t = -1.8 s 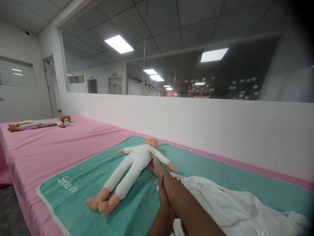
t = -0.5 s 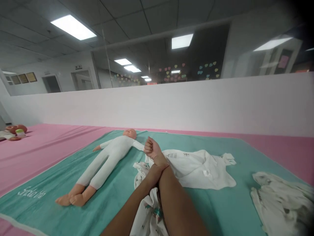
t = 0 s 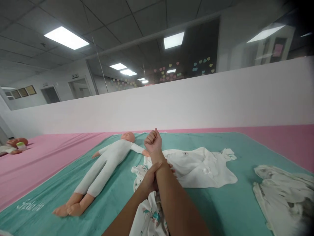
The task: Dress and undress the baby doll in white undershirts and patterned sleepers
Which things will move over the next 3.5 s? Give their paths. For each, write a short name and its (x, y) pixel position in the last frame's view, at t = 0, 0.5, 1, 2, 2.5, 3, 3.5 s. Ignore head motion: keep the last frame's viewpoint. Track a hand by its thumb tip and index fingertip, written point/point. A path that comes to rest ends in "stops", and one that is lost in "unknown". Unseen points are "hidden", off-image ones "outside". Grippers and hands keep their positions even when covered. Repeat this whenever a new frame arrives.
white baby undershirt: (196, 168) (196, 168) (196, 168) (186, 164) (184, 165) (182, 165) (180, 166)
left hand: (161, 161)/(166, 161) (149, 159)/(150, 162) (155, 157)/(156, 162) (161, 162)/(159, 154) (165, 157)/(160, 153) (163, 157)/(162, 155) (175, 159)/(177, 159)
right hand: (154, 130)/(154, 139) (145, 140)/(145, 147) (151, 136)/(150, 144) (175, 153)/(175, 154) (210, 156)/(214, 153) (212, 155)/(213, 153) (190, 159)/(189, 154)

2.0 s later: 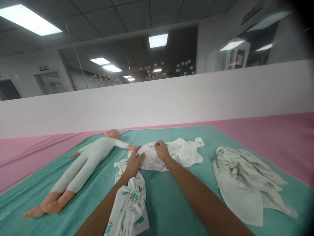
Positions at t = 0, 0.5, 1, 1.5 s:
left hand: (143, 153)/(142, 146) (148, 149)/(143, 146) (145, 149)/(145, 147) (155, 148)/(157, 149)
right hand: (156, 145)/(156, 145) (185, 145)/(188, 142) (186, 143)/(186, 142) (168, 148)/(168, 144)

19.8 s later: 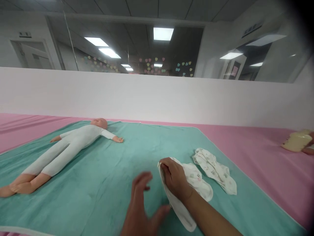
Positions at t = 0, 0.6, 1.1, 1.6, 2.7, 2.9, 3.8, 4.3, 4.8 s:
white baby undershirt: (189, 187) (162, 174) (153, 163) (134, 164) (144, 164) (143, 165) (153, 168) (153, 162) (151, 158)
left hand: (169, 208)/(160, 175) (151, 153)/(154, 157) (132, 140)/(134, 143) (127, 147)/(127, 149) (131, 149)/(128, 146) (126, 146)/(127, 145) (142, 154)/(142, 151) (129, 144)/(130, 146) (116, 144)/(118, 141)
right hand: (162, 165)/(158, 165) (165, 161)/(162, 156) (182, 153)/(181, 148) (176, 146)/(174, 148) (169, 156)/(166, 152) (163, 170)/(163, 165) (162, 158)/(169, 163) (181, 143)/(180, 145) (180, 142)/(182, 147)

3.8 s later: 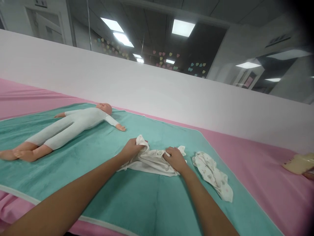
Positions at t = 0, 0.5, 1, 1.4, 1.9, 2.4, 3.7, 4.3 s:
white baby undershirt: (154, 161) (156, 155) (153, 151) (156, 152) (154, 155) (152, 152) (146, 143) (147, 142)
left hand: (146, 145)/(145, 143) (134, 133)/(134, 135) (122, 131)/(123, 127) (138, 135)/(137, 142) (130, 132)/(133, 133) unknown
right hand: (164, 153)/(169, 159) (187, 142)/(185, 143) (185, 141)/(186, 146) (195, 139)/(193, 145) unknown

